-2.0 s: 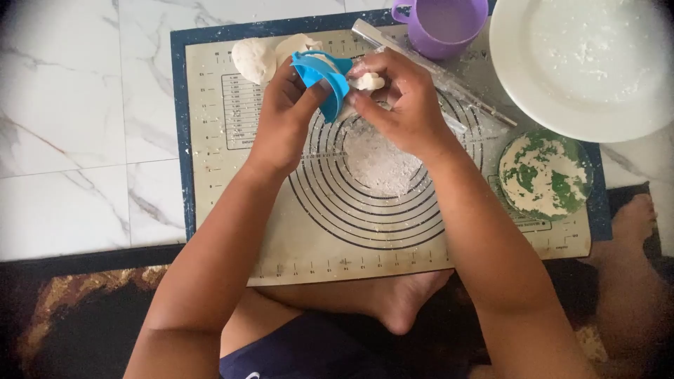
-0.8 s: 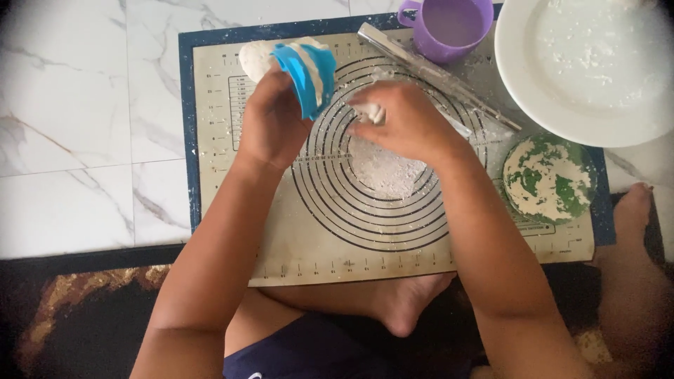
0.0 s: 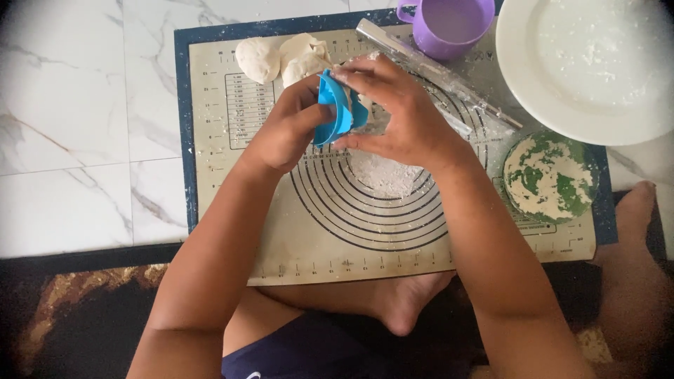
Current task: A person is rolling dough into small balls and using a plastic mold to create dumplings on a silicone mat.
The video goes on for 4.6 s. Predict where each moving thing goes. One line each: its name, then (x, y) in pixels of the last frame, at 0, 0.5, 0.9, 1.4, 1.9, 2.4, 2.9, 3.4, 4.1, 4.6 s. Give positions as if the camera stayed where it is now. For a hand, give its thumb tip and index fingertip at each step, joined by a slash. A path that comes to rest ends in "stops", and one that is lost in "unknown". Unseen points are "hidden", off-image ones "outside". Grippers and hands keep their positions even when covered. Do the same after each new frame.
blue plastic dumpling mold: (338, 108) (336, 103) (323, 92) (320, 88) (319, 86) (294, 67) (295, 68) (287, 65) stops
small lump of dough trimmings: hidden hidden hidden hidden hidden (353, 94) (343, 82) (340, 120) (342, 119) (334, 125)
crimped white dumpling: hidden hidden hidden hidden (329, 78) (304, 63) (307, 65) (299, 63) stops
left hand: (328, 116)/(344, 94) (327, 108)/(340, 93) (319, 91)/(332, 79) (311, 83)/(322, 74) (305, 83)/(320, 81) (277, 65)/(294, 59) (278, 63)/(292, 61) (269, 60)/(284, 61) (274, 61)/(286, 59) (269, 59)/(283, 57)
right hand: (334, 150)/(333, 73) (336, 139)/(335, 74) (347, 110)/(340, 85) (333, 117)/(337, 82) (333, 106)/(333, 94) (365, 95)/(368, 72) (358, 98)/(356, 93) (364, 127)/(356, 113) (322, 142)/(359, 78) (343, 127)/(337, 113)

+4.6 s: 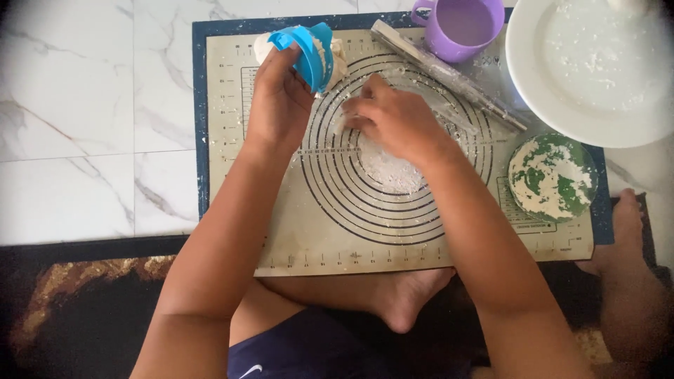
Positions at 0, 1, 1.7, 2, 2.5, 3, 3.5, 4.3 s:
blue plastic dumpling mold: (306, 55) (299, 53) (290, 49) stops
small lump of dough trimmings: (344, 120) (346, 99) (352, 97) (356, 94) (369, 108) (369, 108) (359, 102) (382, 86)
crimped white dumpling: (319, 53) (312, 51) (302, 45) stops
left hand: (290, 50)/(304, 49) (283, 51)/(294, 47) (273, 46)/(288, 41) (275, 48)/(287, 43) (276, 47)/(291, 40) (276, 47)/(289, 43) (272, 47)/(284, 44) (273, 44)/(286, 39)
right hand: (353, 123)/(347, 108) (355, 109)/(360, 101) (357, 109)/(352, 96) (365, 103)/(354, 95) (373, 118)/(369, 102) (368, 123)/(366, 103) (358, 110)/(353, 97) (403, 61)/(375, 64)

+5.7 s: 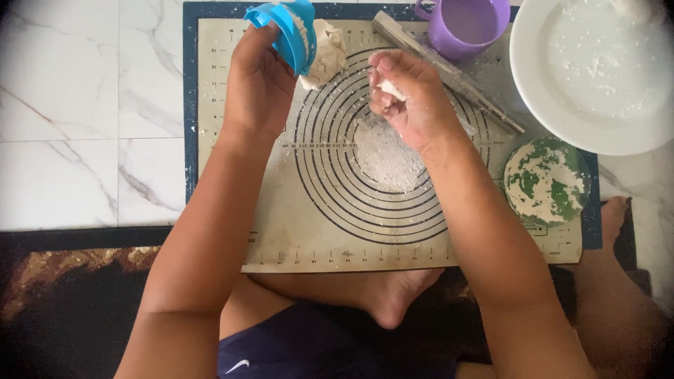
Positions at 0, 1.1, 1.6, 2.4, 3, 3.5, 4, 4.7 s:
small lump of dough trimmings: (391, 89) (380, 73) (384, 99) (377, 71) (363, 80) (414, 87) (405, 85) (406, 86)
right hand: (385, 63)/(377, 60) (390, 60)/(373, 47) (372, 78)/(371, 77) (370, 85)/(365, 56) (351, 87)/(351, 65) (428, 38)/(422, 82) (436, 39)/(420, 94) (437, 39)/(425, 86)

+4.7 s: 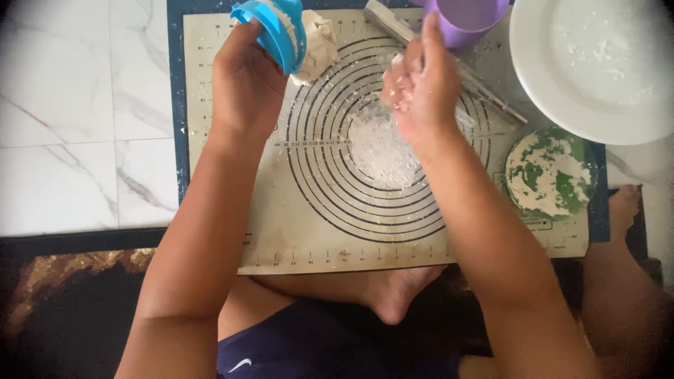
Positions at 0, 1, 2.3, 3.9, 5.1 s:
blue plastic dumpling mold: (275, 32) (336, 63) (349, 52) outside (323, 8)
small lump of dough trimmings: (402, 76) hidden hidden (370, 77) (370, 77)
crimped white dumpling: (286, 27) (341, 60) (373, 54) outside outside
left hand: (251, 29)/(268, 19) (327, 75)/(345, 32) (334, 63)/(335, 52) (284, 21)/(290, 7) (277, 25)/(295, 11)
right hand: (434, 24)/(422, 76) (349, 92)/(353, 55) (369, 59)/(385, 28) outside (423, 80)/(415, 44)

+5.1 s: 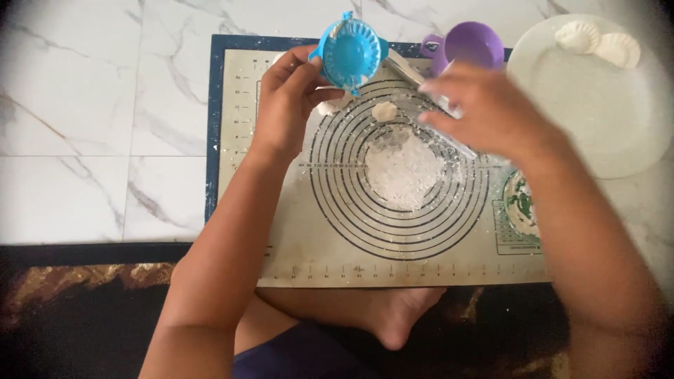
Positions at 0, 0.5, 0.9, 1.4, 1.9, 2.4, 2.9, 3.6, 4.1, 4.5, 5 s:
blue plastic dumpling mold: (351, 54) (342, 44) (359, 62) (373, 73) (371, 75) (362, 71) (370, 85) (372, 81) (369, 80) (370, 87) (372, 87)
clear plastic scraper: (444, 137) (410, 111) (410, 58) (394, 68) (386, 78) (366, 95) (389, 75) (381, 82) (382, 79) (394, 70) (394, 70)
left hand: (312, 64)/(327, 54) (308, 68)/(320, 42) (328, 83)/(338, 70) (352, 96)/(354, 79) (349, 100)/(357, 87) (340, 95)/(346, 81) (340, 85)/(351, 78) (348, 91)/(352, 80) (343, 89)/(350, 81) (349, 95)/(353, 84) (352, 95)/(358, 86)
right hand: (427, 116)/(420, 86) (421, 126)/(422, 101) (414, 68)/(412, 45) (391, 82)/(389, 69) (383, 93)/(377, 74) (379, 107)/(364, 93) (395, 89)/(390, 68) (385, 96)/(380, 77) (388, 92)/(381, 73) (396, 85)/(394, 62) (395, 84)/(393, 65)

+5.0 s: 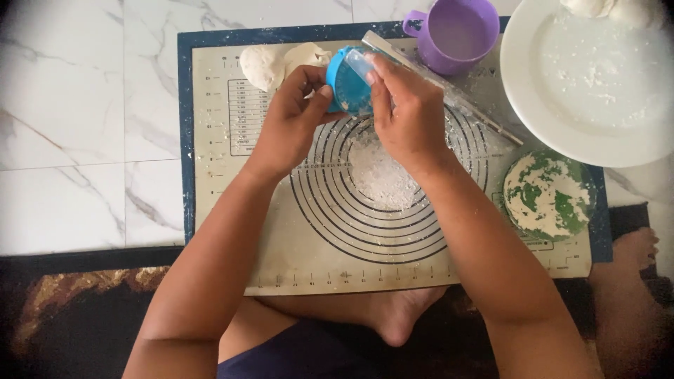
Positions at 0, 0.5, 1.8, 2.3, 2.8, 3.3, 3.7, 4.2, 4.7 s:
blue plastic dumpling mold: (350, 80) (343, 71) (334, 70) (333, 70) (335, 71) (333, 69) (333, 71) (335, 72) (332, 63)
clear plastic scraper: (360, 65) (344, 104) (363, 84) (359, 90) (357, 88) (360, 90) (358, 91) (362, 95) (365, 81)
left hand: (328, 91)/(335, 79) (325, 95)/(327, 81) (309, 81)/(315, 69) (305, 78)/(311, 66) (308, 79)/(313, 69) (307, 78)/(311, 65) (308, 80)/(313, 69) (306, 76)/(312, 66) (300, 72)/(306, 63)
right hand: (374, 75)/(368, 54) (360, 111)/(353, 104) (380, 87)/(374, 83) (376, 91)/(367, 85) (372, 91)/(370, 87) (375, 91)/(372, 89) (373, 92)/(370, 89) (371, 100)/(369, 97) (375, 86)/(375, 88)

